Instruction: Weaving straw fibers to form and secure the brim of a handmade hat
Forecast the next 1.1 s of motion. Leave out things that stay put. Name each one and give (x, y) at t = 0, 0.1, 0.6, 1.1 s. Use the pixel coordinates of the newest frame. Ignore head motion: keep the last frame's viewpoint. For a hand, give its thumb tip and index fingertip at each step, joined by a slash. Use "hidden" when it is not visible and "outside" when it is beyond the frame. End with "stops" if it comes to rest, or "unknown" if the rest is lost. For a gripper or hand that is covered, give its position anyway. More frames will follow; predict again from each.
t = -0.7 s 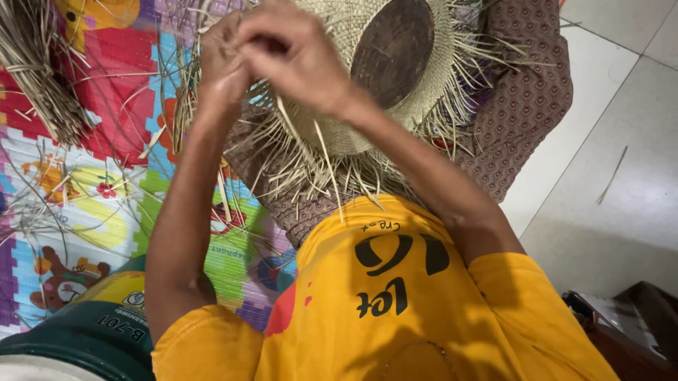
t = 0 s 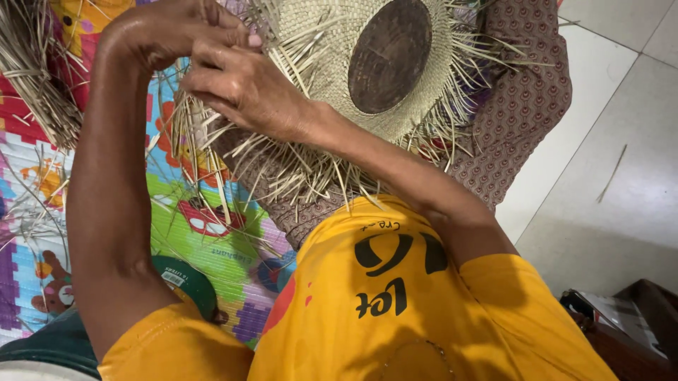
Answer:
left hand: (251, 49)/(259, 53) (252, 46)/(252, 49) (252, 46)/(240, 57) (252, 44)/(252, 59)
right hand: (190, 93)/(188, 85) (190, 97)/(180, 80) (268, 24)/(254, 25) (267, 46)/(274, 48)

